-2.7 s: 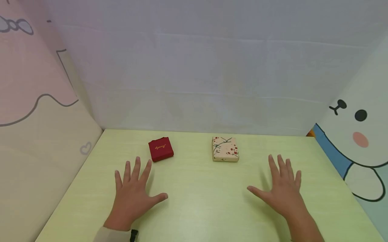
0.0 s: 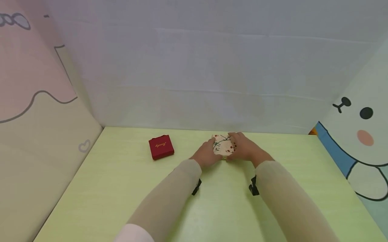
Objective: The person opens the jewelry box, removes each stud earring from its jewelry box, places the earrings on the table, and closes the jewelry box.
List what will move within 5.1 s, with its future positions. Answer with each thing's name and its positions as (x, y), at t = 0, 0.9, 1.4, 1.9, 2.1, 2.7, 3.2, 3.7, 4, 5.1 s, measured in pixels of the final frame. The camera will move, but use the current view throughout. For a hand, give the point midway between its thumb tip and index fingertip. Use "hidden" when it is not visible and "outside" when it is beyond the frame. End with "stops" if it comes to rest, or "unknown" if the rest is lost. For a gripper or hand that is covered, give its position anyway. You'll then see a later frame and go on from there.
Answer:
cream floral jewelry box lid: (223, 145) (220, 145) (216, 153) (212, 157) stops
cream jewelry box base with black insert: (223, 151) (220, 151) (216, 157) (212, 161) stops
left hand: (217, 146) (211, 148) (206, 155) (202, 158) (202, 159) (202, 161) (202, 161) (203, 161) (203, 162) (206, 164)
right hand: (226, 146) (223, 146) (220, 154) (217, 159) (216, 159) (211, 162) stops

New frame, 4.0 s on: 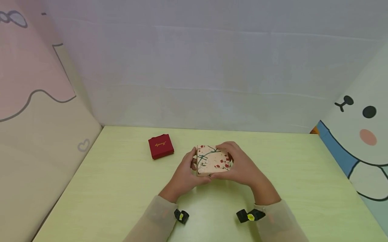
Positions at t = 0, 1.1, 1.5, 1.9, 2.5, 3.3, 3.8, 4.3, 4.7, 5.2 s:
cream floral jewelry box lid: (213, 160) (213, 159) (217, 156) (220, 155) (215, 158) (234, 144) (244, 134) (242, 135) (239, 138) (235, 140)
right hand: (212, 162) (212, 162) (215, 160) (218, 157) (215, 161) (235, 148) (244, 137) (241, 138) (239, 140) (235, 142)

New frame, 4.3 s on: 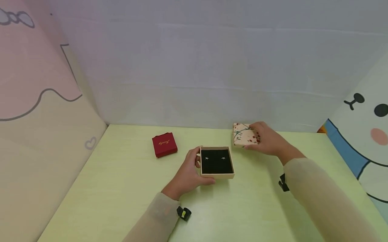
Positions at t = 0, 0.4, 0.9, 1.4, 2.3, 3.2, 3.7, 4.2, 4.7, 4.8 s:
cream floral jewelry box lid: (246, 134) (243, 137) (239, 139) stops
right hand: (246, 137) (244, 139) (239, 141) (238, 141) (229, 146) (220, 155) (220, 156) (218, 162) stops

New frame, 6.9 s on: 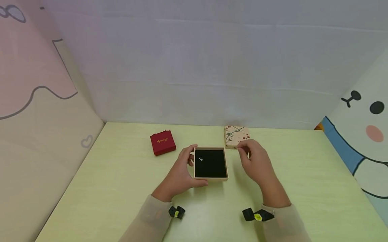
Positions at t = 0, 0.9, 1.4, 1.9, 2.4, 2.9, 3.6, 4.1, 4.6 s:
small silver star stud earring: (237, 147) (244, 152) (243, 153) (243, 152) hidden hidden (243, 153) stops
right hand: (238, 149) (243, 153) (243, 154) (243, 153) (236, 148) (217, 155) (203, 162) (204, 164) (204, 167)

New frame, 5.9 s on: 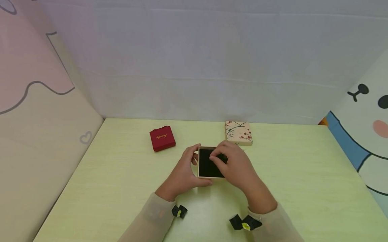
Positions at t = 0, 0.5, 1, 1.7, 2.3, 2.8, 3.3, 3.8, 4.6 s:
small silver star stud earring: (210, 158) (223, 150) (231, 145) (233, 145) (233, 150) (233, 150) hidden hidden hidden
right hand: (210, 159) (222, 151) (232, 146) (234, 147) (233, 151) (234, 151) (235, 148) (235, 146) (238, 130)

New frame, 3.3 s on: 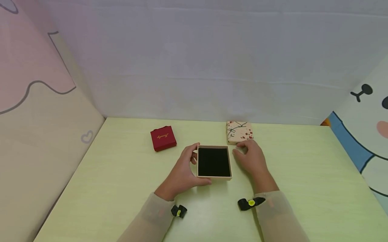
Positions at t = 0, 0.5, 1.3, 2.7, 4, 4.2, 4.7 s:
cream floral jewelry box lid: (239, 132) (239, 132) (239, 132) (238, 131) (236, 128) (234, 125) (235, 132)
right hand: (236, 149) (236, 147) (240, 130) (234, 131) (231, 129) (231, 126) (232, 133)

